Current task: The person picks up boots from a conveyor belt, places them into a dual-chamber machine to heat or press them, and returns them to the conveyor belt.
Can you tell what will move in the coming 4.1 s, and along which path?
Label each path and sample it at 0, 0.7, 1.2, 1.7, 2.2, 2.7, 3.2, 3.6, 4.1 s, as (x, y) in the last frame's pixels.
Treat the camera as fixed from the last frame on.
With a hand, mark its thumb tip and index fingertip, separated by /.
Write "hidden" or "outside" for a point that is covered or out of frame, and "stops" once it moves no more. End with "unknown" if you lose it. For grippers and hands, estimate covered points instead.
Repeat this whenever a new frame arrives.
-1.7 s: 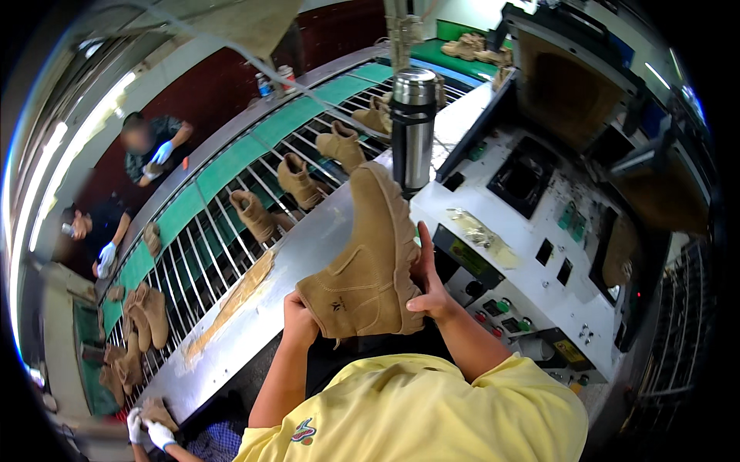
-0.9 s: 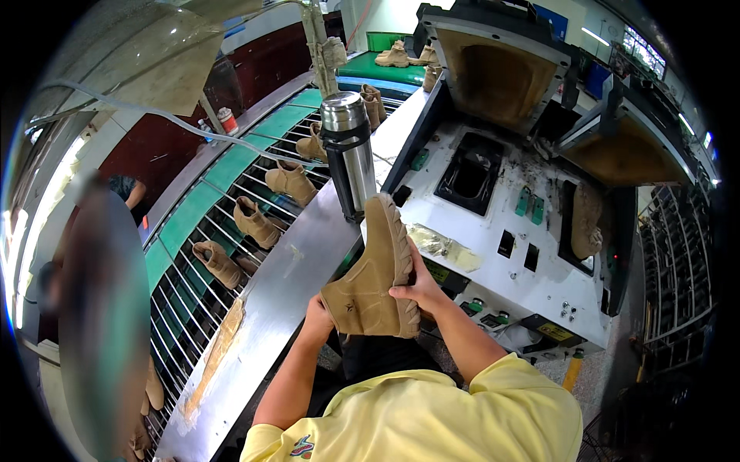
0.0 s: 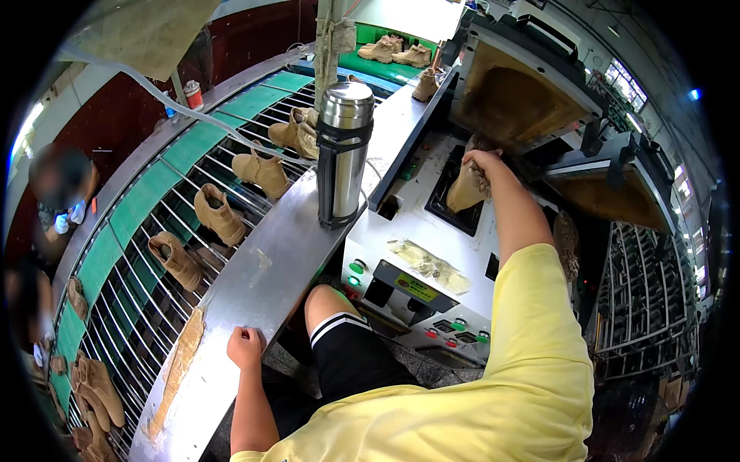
tan suede boot: (567, 243) (567, 243) (567, 243) (567, 243) (567, 243) (565, 249) (582, 273) (442, 289) (214, 377)
left hand: (248, 329)/(247, 336) (244, 330)/(243, 336) (244, 328)/(243, 336) (245, 331)/(243, 338) (308, 291)/(309, 286) (300, 298)/(321, 292) (313, 337)/(327, 327) (388, 382)/(386, 315) (233, 398)/(218, 387)
right hand: (468, 159)/(502, 151) (448, 184)/(467, 167) (448, 189)/(466, 177) (443, 195)/(461, 176) (525, 232)/(540, 221) (555, 256)/(577, 242) (587, 299)/(607, 281) (480, 349)/(467, 293) (274, 375)/(277, 364)

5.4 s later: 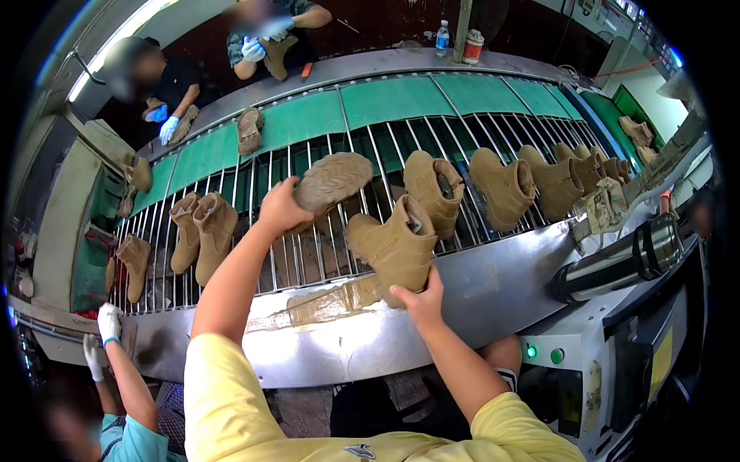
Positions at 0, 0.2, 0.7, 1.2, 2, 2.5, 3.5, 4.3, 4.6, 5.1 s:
tan suede boot: (655, 370) (655, 370) (655, 370) (655, 370) (655, 370) (655, 370) (655, 370) (655, 370) (646, 360) (638, 350)
tan suede boot: (394, 247) (376, 234) (383, 197) stops
tan suede boot: (331, 184) (274, 237) (282, 377) (511, 410) outside hidden hidden hidden hidden hidden
left hand: (310, 215)/(299, 180) (245, 253)/(248, 234) (260, 392)/(285, 380) (437, 434)/(449, 427) (546, 439)/(552, 434) (415, 306)/(411, 314) (499, 371)/(494, 369) (499, 372)/(497, 369) (382, 328)/(386, 329) (381, 332)/(385, 335)
right hand: (396, 285)/(417, 258) (364, 276)/(395, 245) (362, 278)/(375, 245) (544, 395)/(515, 375) outside/(615, 457) unknown

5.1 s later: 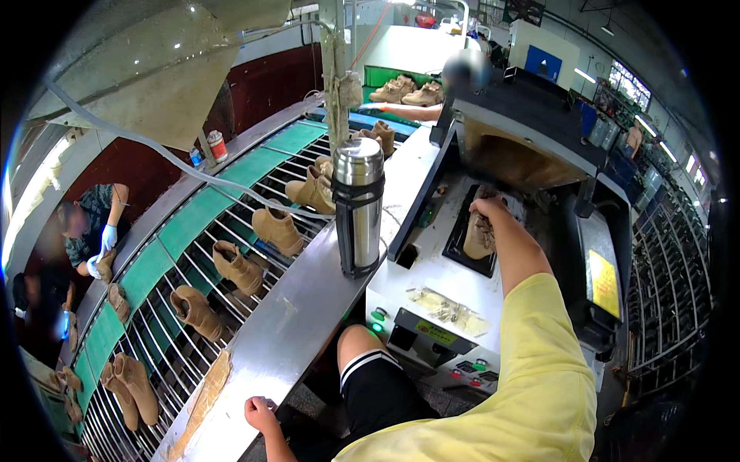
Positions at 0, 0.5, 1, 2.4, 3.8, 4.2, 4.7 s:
tan suede boot: (481, 229) (482, 236) (323, 373) (191, 332) (199, 320) stops
left hand: (256, 397)/(261, 397) (288, 379)/(294, 377) (293, 410)/(298, 373) (203, 349)/(194, 348) (226, 368)/(220, 367) (229, 366)/(222, 364) (223, 366)/(218, 365)
right hand: (475, 206)/(505, 191) (490, 206)/(513, 186) (340, 380)/(353, 318) (325, 342)/(333, 331) (340, 346)/(342, 346) (349, 357)/(353, 343) (571, 294)/(593, 284)

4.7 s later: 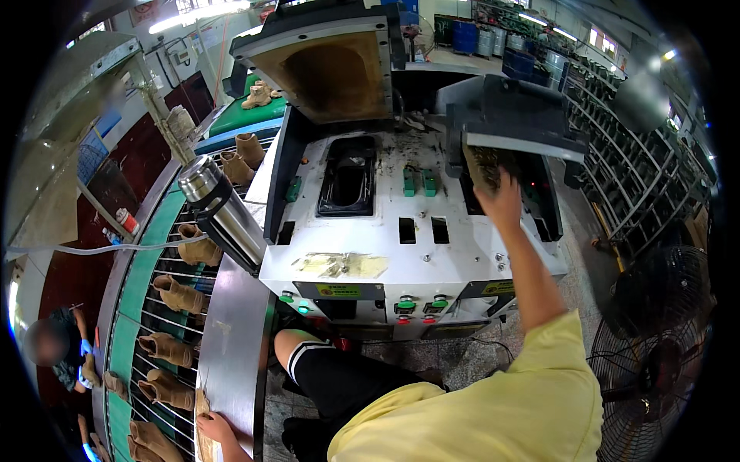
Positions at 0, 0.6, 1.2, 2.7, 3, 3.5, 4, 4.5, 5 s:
tan suede boot: (483, 169) (503, 170) (439, 218) (159, 412) (157, 397) stops
tan suede boot: hidden (145, 309) (145, 309) (145, 309) (145, 309) (145, 309) (120, 288) (206, 367) (274, 345)
left hand: (209, 415)/(205, 416) (257, 460)/(259, 459) (365, 362)/(358, 339) (170, 415)/(161, 423) (139, 370)/(126, 376) (136, 339)/(145, 332) (97, 282)/(101, 281) (161, 348)/(171, 353) (280, 409)/(267, 412)
right hand: (478, 190)/(497, 169) (484, 158)/(491, 137) (454, 207)/(446, 204) (276, 345)/(278, 343) (276, 343)/(279, 342) (276, 345)/(280, 343) (273, 344)/(278, 341) (255, 374)/(254, 398) (301, 314)/(273, 332)

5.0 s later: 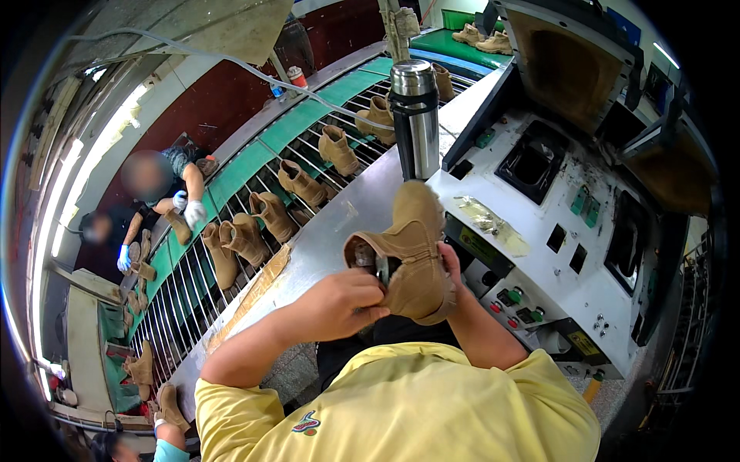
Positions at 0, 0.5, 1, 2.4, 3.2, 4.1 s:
tan suede boot: (407, 254) (447, 234) (552, 168) (546, 155) hidden hidden
left hand: (386, 310)/(372, 306) (398, 264)/(408, 250) (306, 268)/(311, 268) (302, 275)/(306, 277) (350, 262)/(354, 263) (193, 320)/(195, 323)
right hand: (444, 245)/(411, 243) (464, 260)/(489, 197) (554, 160)/(587, 149) (520, 165)/(539, 146) (476, 349)/(478, 350) (321, 294)/(324, 292)

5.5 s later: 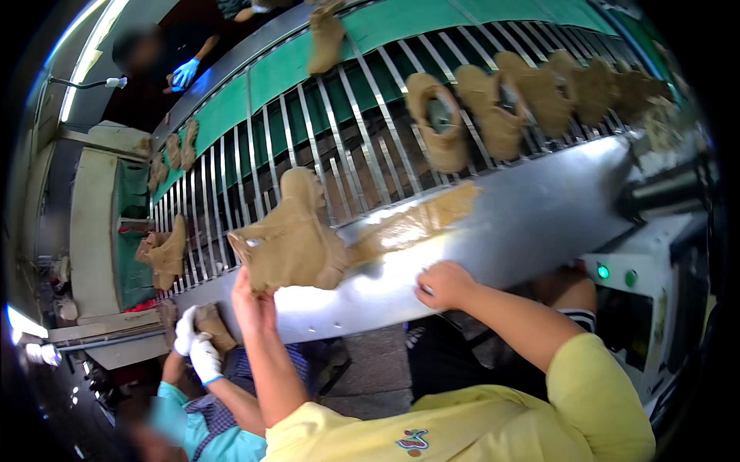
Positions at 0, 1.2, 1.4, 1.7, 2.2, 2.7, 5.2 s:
tan suede boot: (289, 237) hidden hidden (675, 387) (674, 392) (674, 390) hidden
left hand: (249, 269)/(252, 253) (519, 248)/(517, 246) (485, 232)/(477, 237) (489, 236)/(478, 243) (496, 247)/(485, 257) (496, 238)/(487, 244) (409, 334)/(406, 330)

